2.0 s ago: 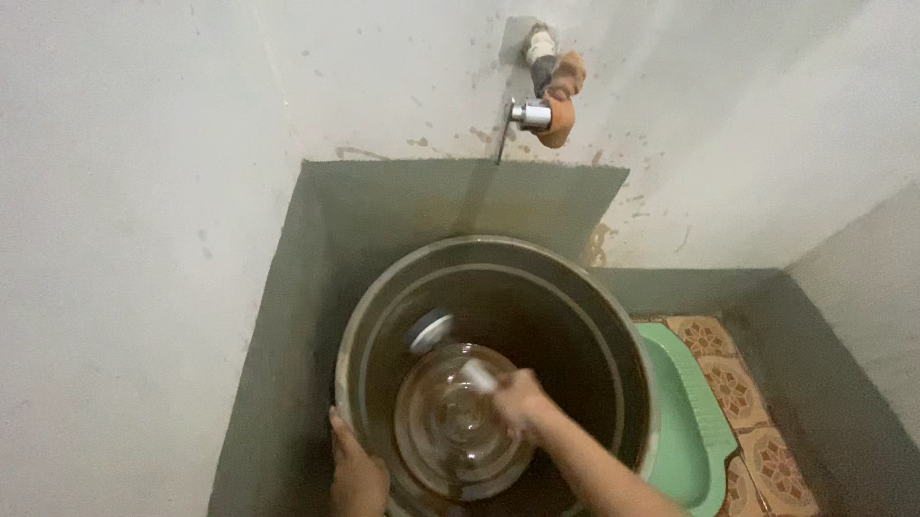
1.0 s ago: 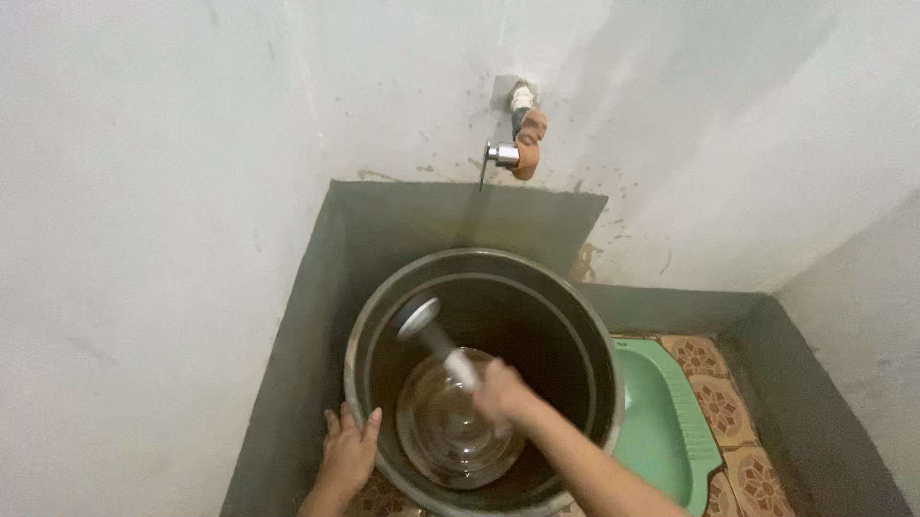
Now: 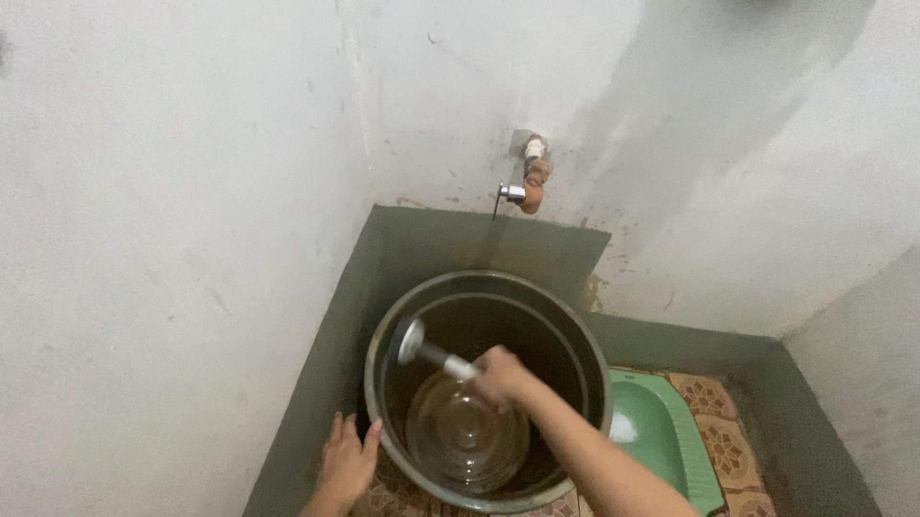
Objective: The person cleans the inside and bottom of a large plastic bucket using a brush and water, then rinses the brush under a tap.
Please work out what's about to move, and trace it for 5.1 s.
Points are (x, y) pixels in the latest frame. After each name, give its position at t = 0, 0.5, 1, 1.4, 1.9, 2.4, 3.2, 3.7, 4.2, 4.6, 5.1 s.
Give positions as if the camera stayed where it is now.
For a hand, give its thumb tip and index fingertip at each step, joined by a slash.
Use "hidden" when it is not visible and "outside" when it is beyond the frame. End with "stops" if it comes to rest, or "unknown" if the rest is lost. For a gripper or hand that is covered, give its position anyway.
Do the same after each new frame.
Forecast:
white and gray scrub brush: (443, 359) (499, 379) (459, 392) (476, 390) (479, 389) (475, 394) (466, 433) (513, 414) (514, 375) (529, 388) (535, 375)
left hand: (377, 420)/(346, 419) (388, 446)/(352, 421) (455, 479)/(381, 415) (451, 492)/(392, 412) (459, 436)/(390, 397) (423, 414)/(384, 397) (416, 419)/(380, 399) (417, 415)/(385, 392) stops
right hand: (473, 385)/(483, 375) (531, 417)/(539, 417) (481, 423)/(491, 407) (486, 419)/(498, 414) (490, 416)/(504, 412) (495, 421)/(506, 417) (508, 456)/(513, 453) (533, 448)/(536, 442) (549, 407)/(535, 385) (557, 405)/(550, 388) (586, 406)/(565, 383)

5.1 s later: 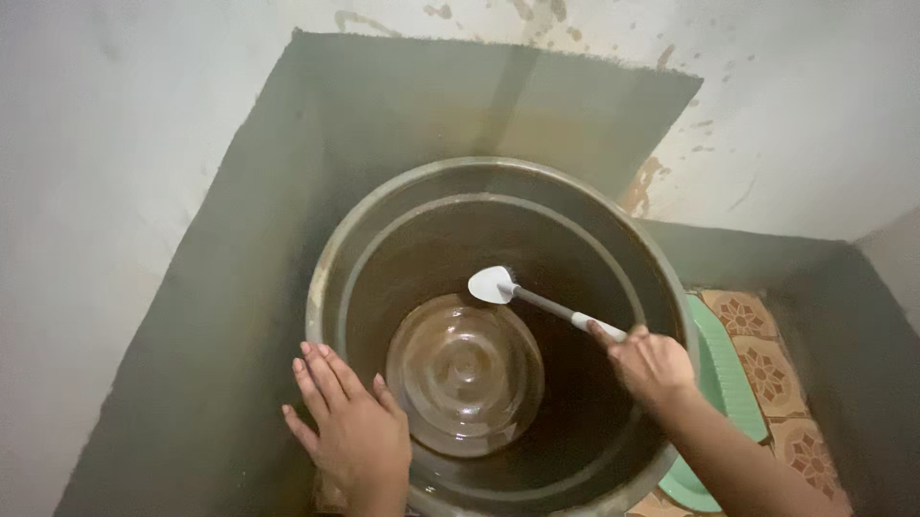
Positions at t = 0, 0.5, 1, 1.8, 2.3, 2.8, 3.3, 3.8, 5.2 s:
white and gray scrub brush: (552, 307) (574, 338) (555, 307) (574, 343) (565, 361) (571, 347) (572, 387) (480, 353) (451, 340)
right hand: (629, 349)/(596, 317) (625, 355)/(619, 351) (624, 345)/(599, 326) (614, 341)/(613, 340) (611, 341)/(611, 340) (603, 359)/(615, 356) (610, 396)/(618, 390) (518, 401)/(521, 405) (478, 381)/(479, 390)

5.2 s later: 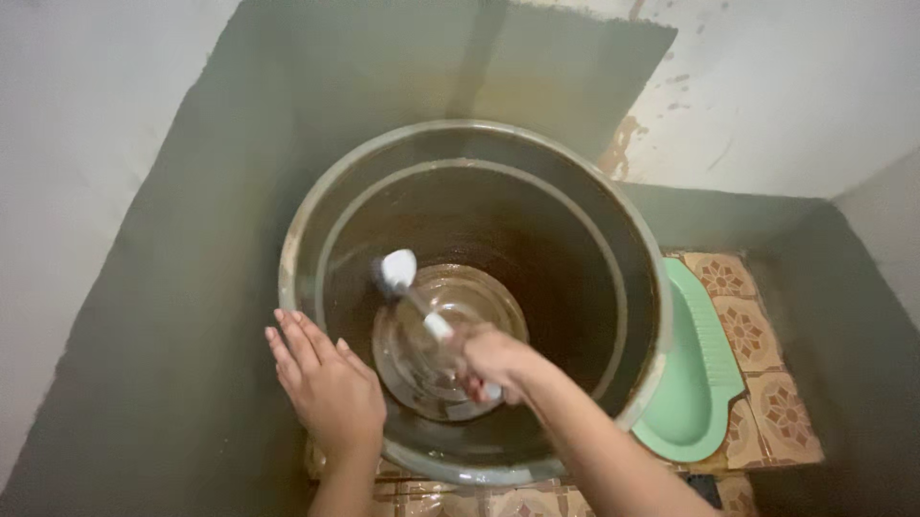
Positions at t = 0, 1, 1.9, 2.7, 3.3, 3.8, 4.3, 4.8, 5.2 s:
large gray plastic bucket: (474, 302) (494, 316) (473, 305) (528, 332) (474, 319) (499, 346) (509, 323) (482, 293) (506, 312)
white and gray scrub brush: (425, 310) (557, 341) (545, 348) (585, 375) (525, 377) (471, 390) (507, 355) (527, 323) (539, 327)
left hand: (340, 340)/(295, 313) (401, 374)/(312, 369) (384, 401)/(343, 412) (372, 332)/(360, 326) (308, 317)/(277, 299) (338, 324)/(314, 279) (378, 377)/(348, 320) (356, 400)/(322, 327) (344, 379)/(334, 299)
right hand: (453, 349)/(455, 358) (602, 408)/(625, 399) (593, 389)/(620, 373) (611, 460)/(621, 448) (595, 415)/(596, 408) (519, 408)/(523, 407) (537, 391)/(537, 389) (572, 372)/(568, 362) (575, 375)/(578, 371)

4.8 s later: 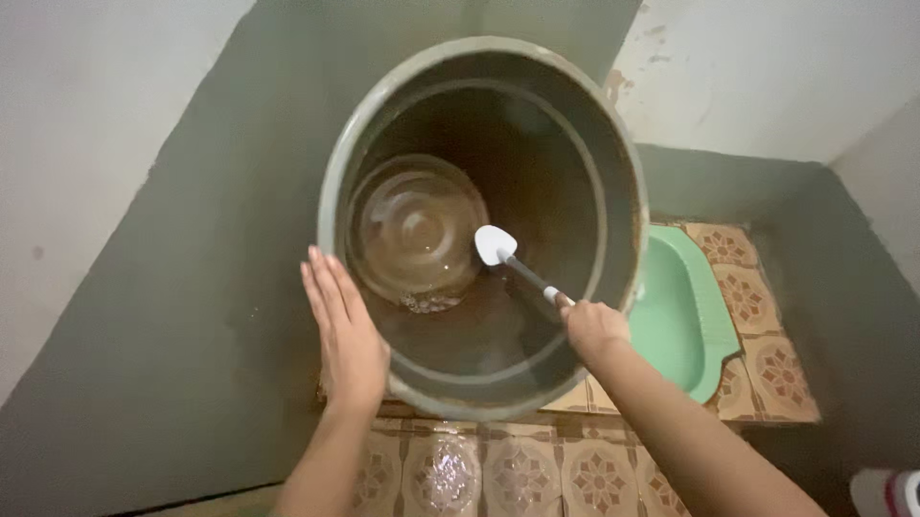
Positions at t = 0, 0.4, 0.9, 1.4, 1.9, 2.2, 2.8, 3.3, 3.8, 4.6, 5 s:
large gray plastic bucket: (483, 230) (506, 249) (556, 286) (512, 274) (502, 239) (510, 237) (512, 246) (519, 255) (517, 261) (521, 268) (527, 268)
white and gray scrub brush: (532, 279) (544, 283) (506, 316) (516, 304) (493, 314) (496, 313) (524, 290) (511, 306) (466, 327) (534, 337) (543, 321)
left hand: (362, 329)/(330, 254) (351, 308)/(342, 228) (424, 263)/(484, 207) (366, 247)/(411, 178) (366, 225)/(356, 162) (382, 218)/(377, 178) (347, 247)/(385, 184) (366, 254)/(397, 188) (374, 255)/(412, 191) (381, 256)/(428, 195) (388, 258)/(437, 196)
right hand: (574, 325)/(572, 317) (577, 328)/(581, 327) (537, 345)/(544, 348) (548, 341)/(551, 349) (529, 353)/(532, 367) (534, 356)/(531, 347) (563, 344)/(569, 349) (546, 340)/(547, 343) (520, 366)/(532, 374) (590, 382)/(589, 380) (568, 371)/(580, 389)

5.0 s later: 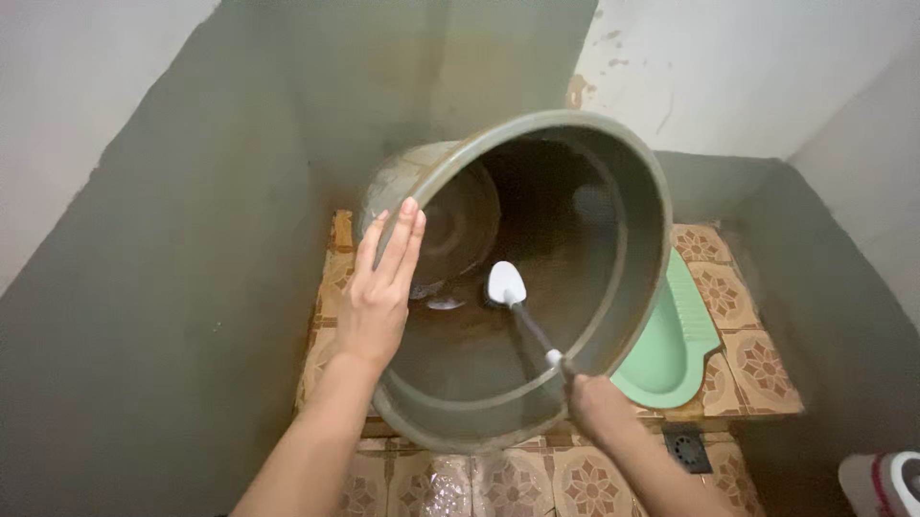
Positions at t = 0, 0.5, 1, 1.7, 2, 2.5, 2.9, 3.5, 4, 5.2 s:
white and gray scrub brush: (535, 330) (498, 352) (498, 354) (486, 375) (516, 353) (475, 304) (496, 290) (510, 319) (506, 347) (530, 337)
right hand: (563, 380)/(576, 397) (556, 393)/(547, 379) (540, 402)/(536, 385) (550, 423)/(553, 415) (558, 396)/(567, 405) (491, 317)/(508, 304) (519, 307)/(535, 295) (546, 340)/(545, 341) (561, 366)/(571, 377) (553, 347)/(579, 352)

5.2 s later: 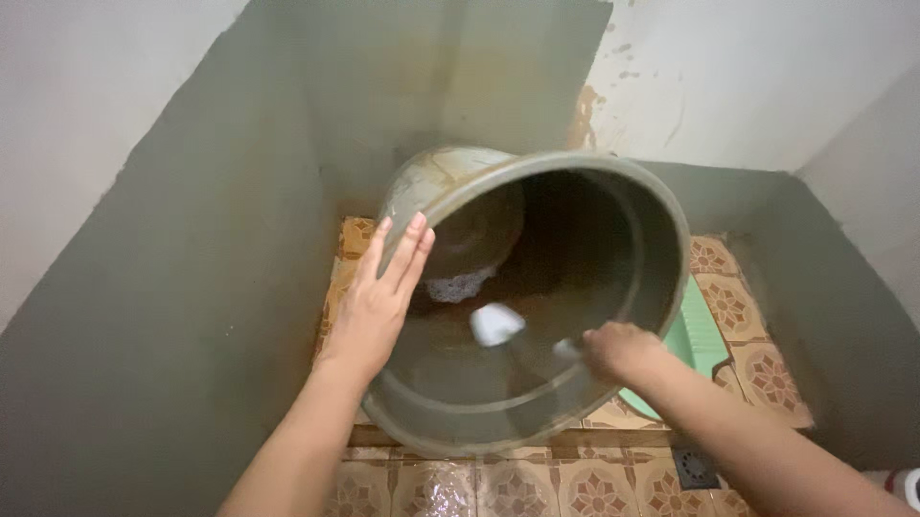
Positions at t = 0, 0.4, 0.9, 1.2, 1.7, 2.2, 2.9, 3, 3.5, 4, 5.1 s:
large gray plastic bucket: (523, 294) (524, 290) (528, 288) (526, 284) (523, 280) (509, 265) (499, 261) (499, 259) (501, 265) (510, 266) (530, 300)
white and gray scrub brush: (539, 342) (503, 350) (567, 312) (481, 351) (486, 331) (527, 285) (433, 318) (428, 298) (423, 307) (467, 359) (592, 411)
left hand: (381, 293)/(430, 227) (392, 286)/(438, 223) (393, 287)/(443, 220) (391, 285)/(438, 209) (378, 279)/(426, 203) (356, 279)/(393, 196) (351, 284)/(384, 200) (350, 283)/(382, 201) (362, 273)/(398, 198) (362, 279)/(402, 203) (385, 305)/(439, 228)
right hand: (563, 351)/(588, 356) (564, 377)/(563, 373) (611, 359)/(609, 348) (535, 392)/(543, 394) (507, 356)/(510, 345) (543, 332)/(551, 333) (463, 343)/(461, 330) (469, 332)/(465, 315) (456, 339)/(451, 330) (529, 402)/(519, 391) (659, 461)/(638, 421)

